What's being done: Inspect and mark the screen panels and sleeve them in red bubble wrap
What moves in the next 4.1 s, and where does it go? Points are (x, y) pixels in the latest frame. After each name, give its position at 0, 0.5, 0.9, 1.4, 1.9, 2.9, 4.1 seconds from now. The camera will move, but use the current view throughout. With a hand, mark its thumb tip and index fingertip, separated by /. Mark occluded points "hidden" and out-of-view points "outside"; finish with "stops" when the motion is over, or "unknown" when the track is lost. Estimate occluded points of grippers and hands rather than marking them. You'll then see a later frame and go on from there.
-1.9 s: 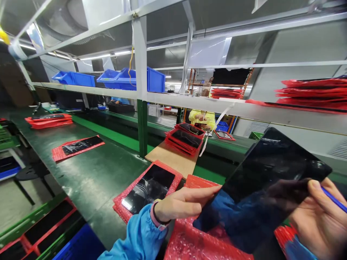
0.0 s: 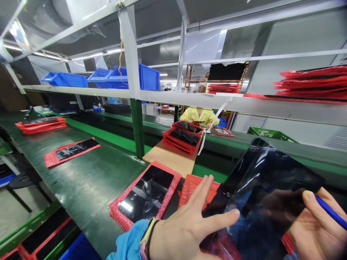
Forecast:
blue pen: (331, 212) (330, 208) (329, 205) (328, 201) (243, 207) (268, 243) outside
black screen panel: (260, 202) (341, 227) hidden (257, 218) (215, 233) (225, 239) (151, 195)
red bubble wrap sleeve: (198, 213) (198, 213) (198, 213) (198, 213) (198, 213) (217, 240) (150, 199)
left hand: outside/(237, 214) (216, 249)/(252, 251) (214, 250)/outside (184, 193)/(182, 174) (186, 203)/(180, 203) (197, 205)/(198, 196) (143, 184)/(151, 171)

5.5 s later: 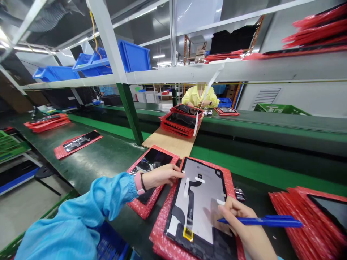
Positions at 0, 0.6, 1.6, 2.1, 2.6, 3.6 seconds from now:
blue pen: (261, 221) (327, 220) (293, 194) (278, 203) (303, 215) (259, 203)
black screen panel: (200, 208) (210, 183) (224, 176) (231, 165) (244, 169) (204, 158)
left hand: (189, 179)/(183, 177) (197, 166)/(196, 153) (199, 171)/(214, 166) (217, 207)/(232, 215) (188, 145)/(187, 150) (158, 137)/(159, 138)
right hand: (217, 202)/(230, 220) (300, 192)/(280, 182) (278, 170)/(242, 153) (256, 185)/(233, 164) (268, 193)/(239, 173) (227, 184)/(226, 183)

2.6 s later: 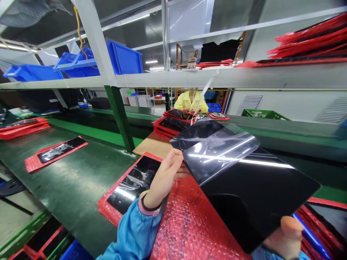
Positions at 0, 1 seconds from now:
blue pen: (309, 233) (266, 223)
black screen panel: (244, 181) (202, 170)
left hand: (184, 155)/(183, 160) (150, 147)/(152, 148)
right hand: (271, 207)/(238, 183) (229, 201)/(226, 198)

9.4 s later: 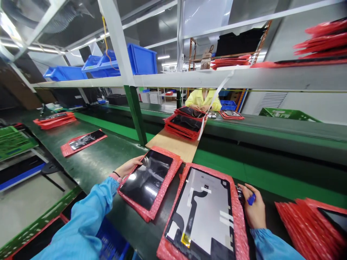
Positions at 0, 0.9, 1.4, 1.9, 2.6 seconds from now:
blue pen: (252, 199) (258, 242) (257, 232) (309, 226) (295, 224)
black screen panel: (147, 178) (151, 171) stops
red bubble wrap sleeve: (150, 181) (152, 173) stops
black screen panel: (203, 214) (203, 214) (203, 214) (212, 197) (214, 173)
left hand: (145, 165)/(151, 157) (185, 186)/(185, 182) (192, 188)/(187, 183) (197, 182)/(196, 163) (199, 159)/(196, 145)
right hand: (243, 185)/(245, 185) (217, 222)/(237, 242) (221, 217)/(238, 239) (286, 201)/(273, 204) (247, 186)/(243, 178)

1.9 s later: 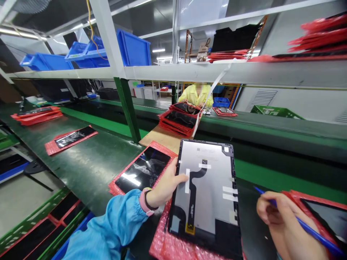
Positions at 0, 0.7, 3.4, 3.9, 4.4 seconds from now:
blue pen: (297, 220) (285, 218) hidden (273, 230) (276, 225)
black screen panel: (206, 194) (208, 170) (209, 156) (199, 168) (200, 170)
left hand: (191, 179)/(190, 160) (194, 156)/(190, 141) (163, 141)/(164, 141) (160, 139)/(160, 143) (160, 147)/(163, 151)
right hand: (276, 196)/(264, 199) (240, 183)/(236, 174) unknown

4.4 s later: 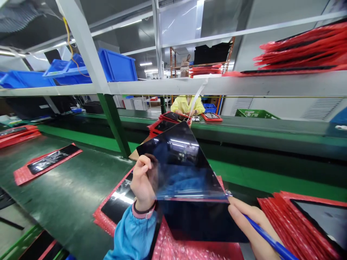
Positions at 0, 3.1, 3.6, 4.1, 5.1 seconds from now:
blue pen: (268, 238) (240, 169) (229, 162) (250, 178) (238, 216)
black screen panel: (190, 184) (208, 198) (201, 201) (204, 205) (197, 226)
left hand: (146, 165)/(149, 169) (157, 177)/(162, 153) (163, 166)/(165, 149) (169, 165)/(170, 150) (172, 205)/(171, 198)
right hand: (231, 209)/(224, 198) (224, 166)/(233, 158) (234, 171)/(242, 167) (227, 169)/(233, 163) (217, 195)/(223, 183)

